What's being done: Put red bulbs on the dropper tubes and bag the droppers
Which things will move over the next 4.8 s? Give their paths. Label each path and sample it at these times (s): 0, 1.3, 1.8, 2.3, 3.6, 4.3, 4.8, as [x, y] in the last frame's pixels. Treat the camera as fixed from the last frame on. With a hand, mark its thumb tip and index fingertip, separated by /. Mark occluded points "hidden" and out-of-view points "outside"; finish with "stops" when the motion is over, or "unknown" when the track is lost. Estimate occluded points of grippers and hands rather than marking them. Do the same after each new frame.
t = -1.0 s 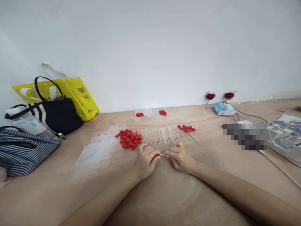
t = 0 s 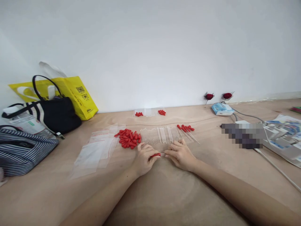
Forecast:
red rubber bulb: [156, 154] [190, 128] [192, 127] [190, 128] [190, 128] hidden hidden
clear dropper tube: [165, 154] [193, 135] hidden hidden hidden hidden hidden
clear dropper tube: hidden hidden hidden hidden hidden [179, 135] [168, 144]
left hand: [159, 156]/[160, 155] [157, 155]/[158, 152] [157, 153]/[158, 150] [153, 143]/[154, 147] [157, 149]/[155, 149] [158, 152]/[158, 150] [156, 151]/[158, 149]
right hand: [167, 155]/[164, 154] [188, 131]/[191, 132] [188, 128]/[188, 128] [167, 143]/[170, 145] [188, 137]/[191, 142] [179, 131]/[183, 133] [175, 146]/[168, 143]

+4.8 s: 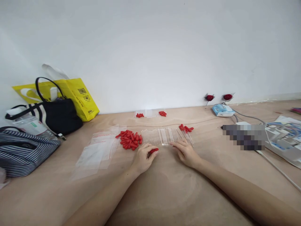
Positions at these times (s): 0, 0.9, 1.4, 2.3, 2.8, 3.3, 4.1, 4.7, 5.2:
red rubber bulb: [154, 151] [154, 150] [155, 152] [157, 155] [158, 151] [187, 129] [191, 129] [190, 129] hidden
clear dropper tube: [168, 145] [164, 149] [163, 153] [166, 154] [168, 152] [191, 137] hidden hidden hidden
left hand: [157, 152]/[159, 150] [156, 152]/[157, 149] [157, 152]/[158, 153] [160, 156]/[160, 156] [158, 155]/[160, 149] [157, 156]/[159, 152] [158, 156]/[159, 156] [160, 156]/[162, 155] [161, 159]/[167, 152]
right hand: [176, 147]/[169, 144] [173, 152]/[165, 150] [168, 156]/[164, 155] [169, 154]/[166, 155] [171, 152]/[169, 152] [189, 132]/[189, 132] [190, 129]/[191, 131] [164, 152]/[165, 152] [181, 135]/[184, 136]

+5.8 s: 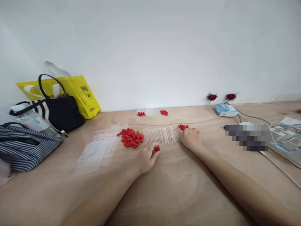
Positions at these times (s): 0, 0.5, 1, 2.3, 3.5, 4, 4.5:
red rubber bulb: [158, 149] [155, 152] [155, 149] [158, 154] [187, 128] [192, 129] [194, 127]
clear dropper tube: [181, 135] [170, 151] [170, 149] [166, 154] [190, 136] hidden hidden
left hand: [158, 152]/[161, 149] [155, 153]/[158, 149] [157, 150]/[158, 149] [160, 155]/[162, 157] [157, 153]/[159, 147] [157, 154]/[159, 151] [157, 154]/[159, 152]
right hand: [183, 133]/[185, 134] [175, 151]/[177, 151] [172, 149]/[172, 150] [168, 154]/[165, 155] [187, 132]/[186, 132] [190, 130]/[190, 130] [195, 128]/[193, 128]

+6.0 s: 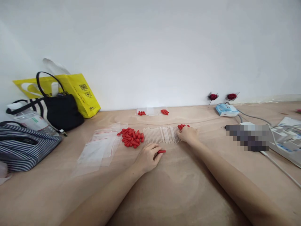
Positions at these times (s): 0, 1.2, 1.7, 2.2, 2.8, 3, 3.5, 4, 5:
red rubber bulb: [161, 151] [157, 147] [158, 153] [159, 154] [159, 154] [160, 154] [163, 143] [194, 130] hidden
clear dropper tube: [180, 134] [166, 150] [166, 153] [166, 154] [167, 153] [167, 154] [173, 144] [196, 137] hidden
left hand: [161, 153]/[164, 150] [159, 149]/[160, 149] [160, 153]/[160, 156] [161, 155]/[161, 157] [160, 154]/[160, 157] [161, 156]/[161, 158] [159, 153]/[161, 144] [160, 156]/[163, 157] [146, 140]/[143, 138]
right hand: [180, 132]/[181, 134] [171, 154]/[165, 151] [174, 153]/[166, 153] [170, 154]/[165, 155] [169, 154]/[166, 153] [170, 153]/[167, 153] [176, 145]/[173, 144] [192, 132]/[192, 131] [178, 132]/[181, 135]

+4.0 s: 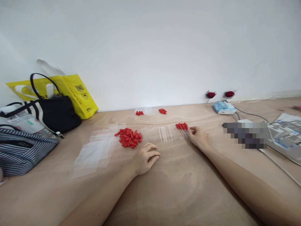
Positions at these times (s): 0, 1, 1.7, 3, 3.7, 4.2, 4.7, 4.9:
red rubber bulb: hidden hidden [139, 136] [154, 152] [153, 150] [154, 153] [154, 155] [155, 156]
clear dropper tube: hidden hidden [177, 134] [166, 150] [163, 151] [163, 153] stops
left hand: [158, 156]/[161, 157] [144, 140]/[141, 139] [141, 135]/[140, 136] [155, 153]/[156, 153] [155, 151]/[156, 151] [156, 153]/[157, 155] [157, 156]/[158, 158] [158, 156]/[159, 159]
right hand: [190, 131]/[190, 130] [176, 131]/[179, 134] [178, 130]/[179, 133] [168, 150]/[169, 153] [166, 155]/[166, 158] [168, 155]/[163, 156] [166, 154]/[161, 155] [165, 155]/[161, 157]

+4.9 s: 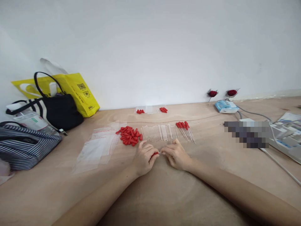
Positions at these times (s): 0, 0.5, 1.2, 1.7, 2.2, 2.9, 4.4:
red rubber bulb: [155, 154] [154, 153] [179, 125] [175, 124] stops
clear dropper tube: [163, 153] [163, 153] [182, 133] hidden hidden [181, 133] [181, 133]
red rubber bulb: hidden hidden hidden hidden [139, 137] [154, 153] [154, 151]
clear dropper tube: hidden hidden hidden hidden [177, 133] [168, 149] [163, 153]
left hand: [158, 154]/[159, 156] [156, 153]/[156, 153] [151, 148]/[152, 147] [141, 142]/[139, 138] [142, 137]/[140, 138] [155, 157]/[156, 149] [156, 152]/[158, 154]
right hand: [165, 153]/[161, 155] [167, 153]/[164, 153] [180, 130]/[179, 131] [178, 132]/[178, 133] [177, 131]/[177, 133] [171, 150]/[173, 148] [166, 156]/[163, 156]

